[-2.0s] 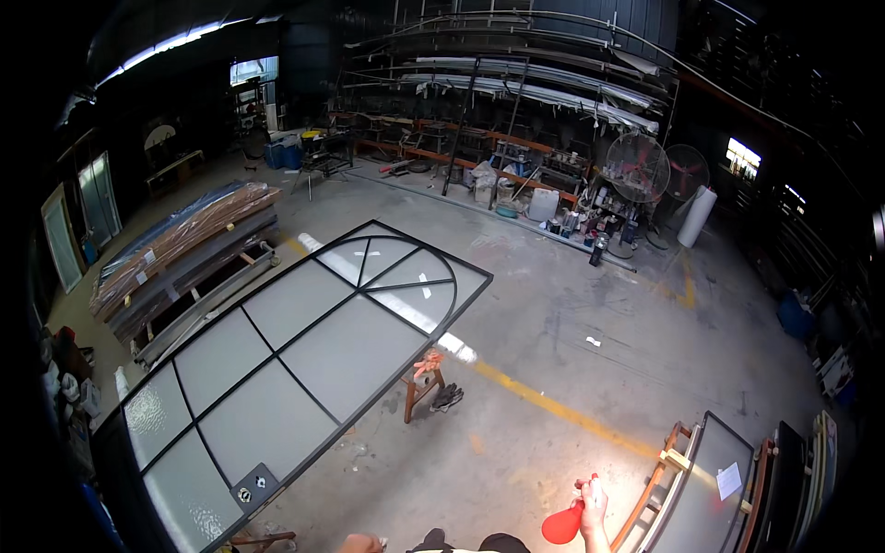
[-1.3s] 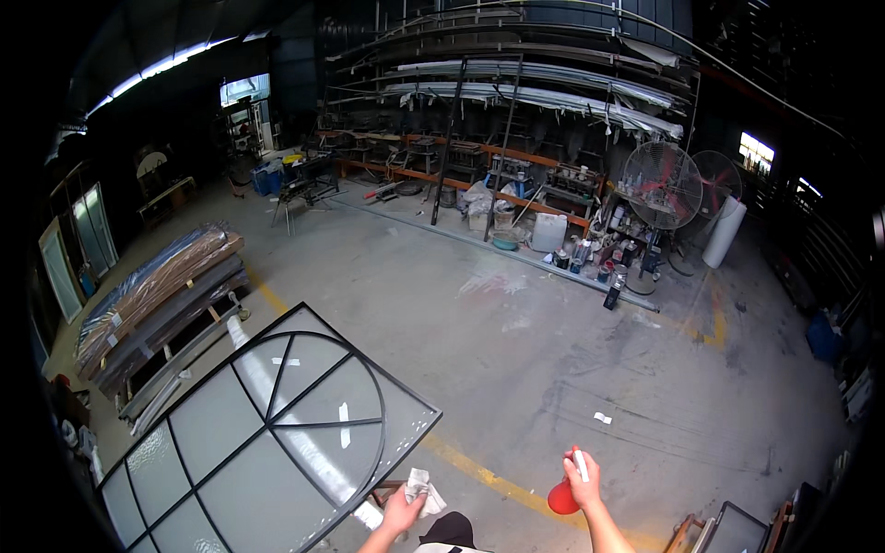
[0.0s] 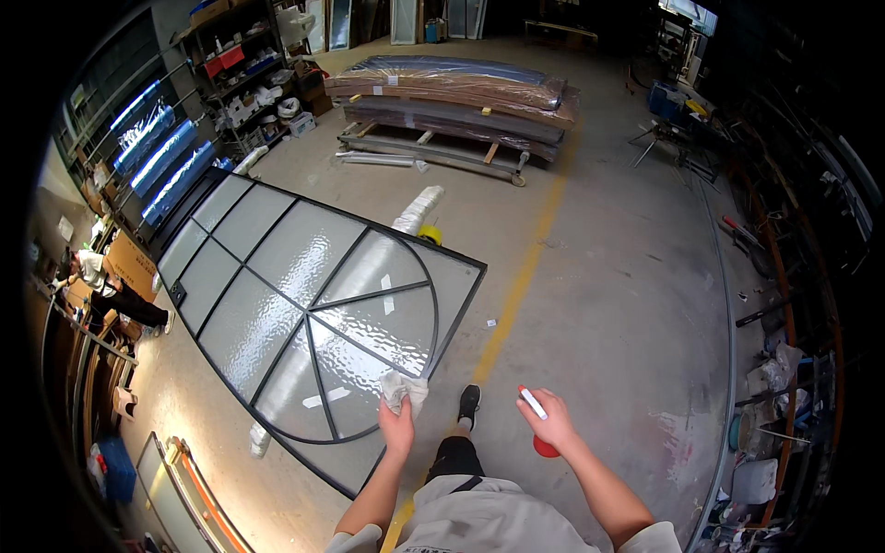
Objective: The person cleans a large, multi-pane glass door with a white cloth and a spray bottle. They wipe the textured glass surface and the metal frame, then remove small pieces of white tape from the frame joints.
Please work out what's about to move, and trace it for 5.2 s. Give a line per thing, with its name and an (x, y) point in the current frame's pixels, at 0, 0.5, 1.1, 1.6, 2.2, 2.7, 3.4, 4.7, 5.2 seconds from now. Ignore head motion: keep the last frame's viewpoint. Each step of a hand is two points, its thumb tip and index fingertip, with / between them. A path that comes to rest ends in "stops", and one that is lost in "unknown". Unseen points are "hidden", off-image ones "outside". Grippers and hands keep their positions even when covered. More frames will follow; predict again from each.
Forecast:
red spray bottle: (543, 431) (476, 325) (479, 308) (485, 298) (492, 291) (502, 285) (506, 283) stops
white cloth: (404, 391) (401, 302) (409, 310) (407, 315) (436, 305) (437, 312) (420, 289) (398, 310) (404, 305)
left hand: (407, 397)/(397, 388) (407, 310)/(394, 304) (411, 314)/(401, 312) (414, 322)/(401, 318) (439, 316)/(430, 302) (433, 323)/(430, 311) (421, 299)/(413, 282) (406, 323)/(401, 306) (413, 315)/(405, 302)
right hand: (521, 405)/(526, 399) (443, 307)/(453, 309) (445, 300)/(453, 302) (454, 305)/(458, 305) (464, 297)/(465, 295) (479, 287)/(478, 284) (493, 284)/(492, 280) stops

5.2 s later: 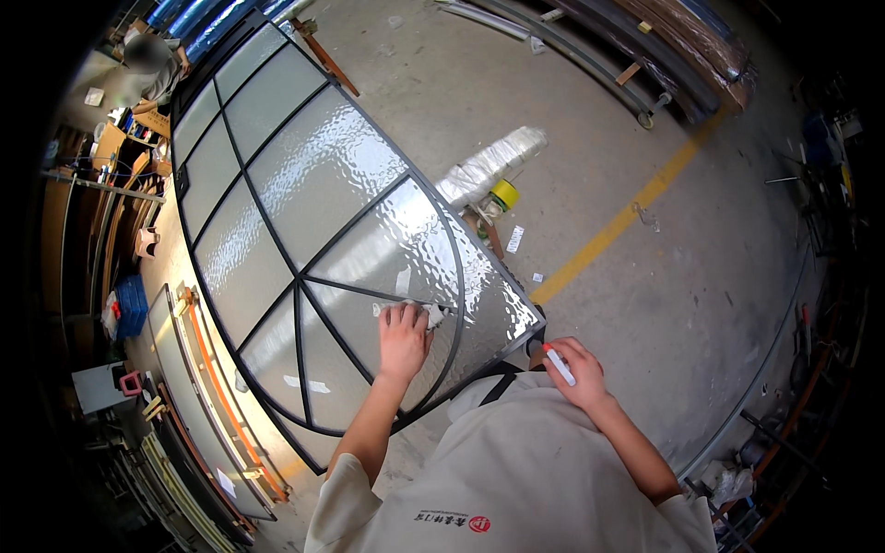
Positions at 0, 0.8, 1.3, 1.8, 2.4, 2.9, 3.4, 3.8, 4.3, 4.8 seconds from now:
red spray bottle: (563, 369) (558, 362) (562, 361) (563, 361) (563, 364) (557, 366) (572, 366) (584, 360) (605, 346) (623, 340)
white cloth: (422, 315) (397, 349) (336, 299) (394, 307) (382, 304) (401, 326) (407, 322) (411, 313) (427, 322) (439, 317)
left hand: (430, 334)/(426, 312) (380, 327)/(372, 318) (287, 330)/(282, 324) (435, 336)/(439, 314) (425, 335)/(427, 311) (438, 369)/(441, 359) (462, 362)/(462, 338) (471, 326)/(464, 295) (485, 349)/(486, 315) (494, 341)/(493, 308)
right hand: (548, 363)/(551, 348) (543, 354)/(548, 340) (547, 352)/(551, 339) (547, 353)/(552, 340) (547, 358)/(552, 343) (542, 357)/(545, 345) (559, 359)/(563, 345) (572, 353)/(577, 339) (592, 339)/(595, 325) (611, 335)/(612, 320)

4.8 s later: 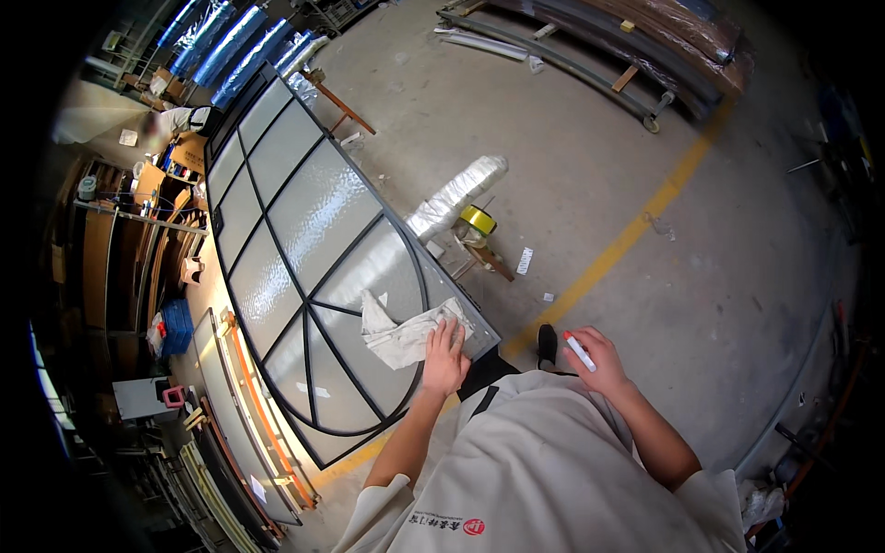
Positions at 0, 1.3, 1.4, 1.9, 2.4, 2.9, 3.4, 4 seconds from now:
red spray bottle: (581, 357) (560, 353) (558, 350) (563, 355) (558, 361) (569, 367) stops
white cloth: (412, 335) (421, 338) (421, 337) (421, 339) (414, 339) (397, 343) (388, 314) (384, 326)
left hand: (464, 357)/(462, 327) (488, 371)/(491, 346) (479, 374)/(485, 351) (486, 368)/(487, 342) (470, 363)/(476, 337) (430, 387)/(426, 359) (440, 288)/(414, 264) (415, 329)/(418, 322)
right hand: (567, 352)/(569, 337) (546, 343)/(549, 330) (545, 343)/(547, 329) (550, 340)/(554, 325) (543, 345)/(545, 329) (557, 348)/(561, 334) stops

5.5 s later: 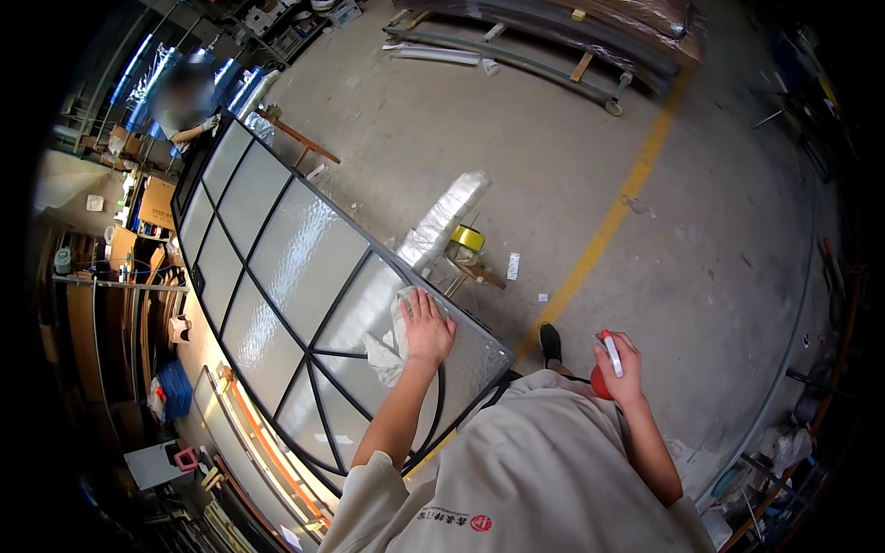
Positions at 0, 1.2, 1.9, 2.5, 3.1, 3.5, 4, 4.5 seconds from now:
red spray bottle: (607, 372) (599, 367) (565, 357) (573, 361) (573, 362) (571, 362) (586, 361) (586, 363)
white cloth: (393, 344) (391, 347) (405, 350) (397, 347) (421, 337) (414, 337) (432, 372) (434, 395)
left hand: (449, 322)/(428, 296) (448, 321)/(429, 294) (461, 351)/(453, 323) (422, 363)/(414, 341) (453, 348)/(442, 325) (461, 327)/(439, 301) (478, 396)/(467, 366) (476, 413)/(468, 385)
right hand: (599, 349)/(603, 337) (589, 350)/(591, 336) (548, 344)/(549, 328) (559, 346)/(559, 331) (557, 345)/(557, 331) (556, 347)/(556, 333) (570, 345)/(570, 331) (569, 347)/(569, 333)

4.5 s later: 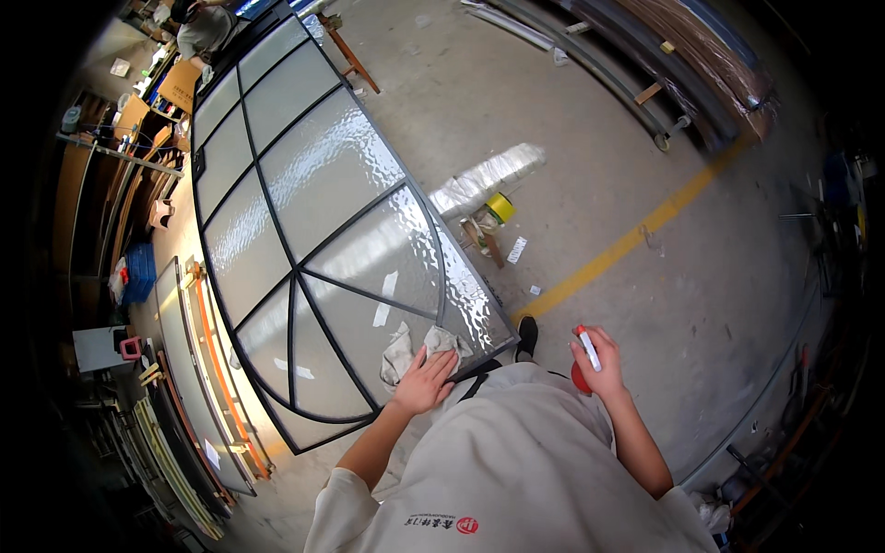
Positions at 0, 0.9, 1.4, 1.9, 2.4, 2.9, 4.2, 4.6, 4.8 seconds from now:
red spray bottle: (586, 366) (591, 364) (581, 359) (570, 355) (562, 352) (565, 353) (551, 360) (548, 359) (546, 353)
white cloth: (418, 353) (363, 332) (387, 364) (398, 344) (349, 386) (319, 376) (302, 354) (306, 373) (303, 374)
left hand: (455, 383)/(456, 352) (379, 349)/(382, 333) (397, 398)/(399, 383) (435, 349)/(433, 334) (327, 401)/(326, 398) (377, 382)/(357, 364) (309, 282)/(296, 279) (340, 347)/(332, 346) (333, 346)/(328, 344)
right hand: (575, 346)/(579, 332) (583, 344)/(586, 332) (571, 338)/(573, 325) (556, 334)/(557, 320) (548, 331)/(548, 319) (550, 332)/(551, 318) (539, 338)/(540, 327) (537, 338)/(537, 325) (533, 332)/(533, 318)

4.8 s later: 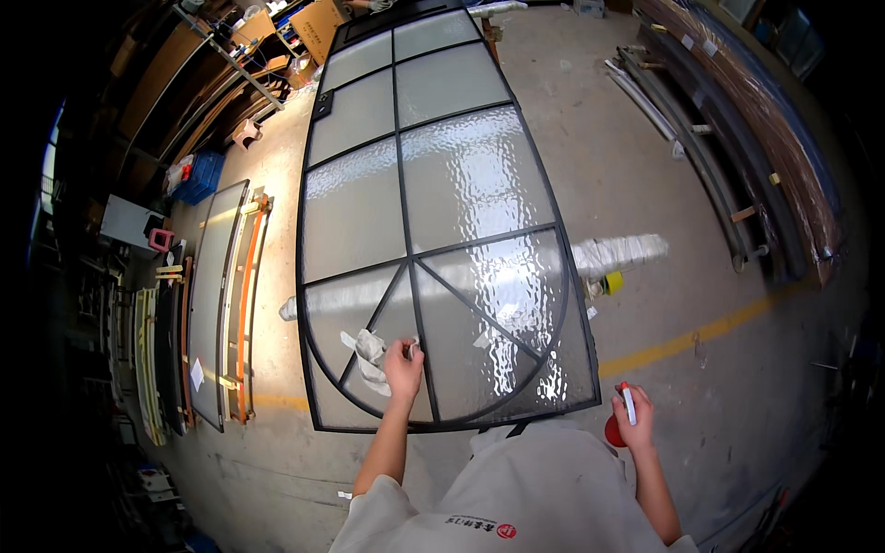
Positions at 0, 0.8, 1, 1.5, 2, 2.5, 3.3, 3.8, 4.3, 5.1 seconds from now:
red spray bottle: (621, 422) (626, 436) (625, 441) (630, 442) (628, 455) (639, 457) (641, 446) (647, 448) (640, 448) (629, 443)
white cloth: (373, 361) (389, 357) (386, 356) (402, 311) (456, 298) (443, 291) (536, 345) (548, 292) (544, 319) (545, 310)
left hand: (418, 346)/(412, 342) (447, 345)/(437, 330) (442, 349)/(434, 327) (443, 272)/(439, 256) (546, 286)/(540, 267) (466, 287)/(457, 279) (549, 362)/(548, 332) (548, 286)/(552, 260) (539, 328)/(545, 290) (546, 327)/(538, 295)
right hand: (618, 400)/(621, 389) (629, 415)/(634, 405) (628, 418)/(632, 409) (635, 423)/(639, 414) (633, 433)/(638, 425) (646, 435)/(651, 428) (647, 424)/(653, 415) (652, 427)/(657, 418) (644, 427)/(650, 417) (630, 422)/(636, 412)

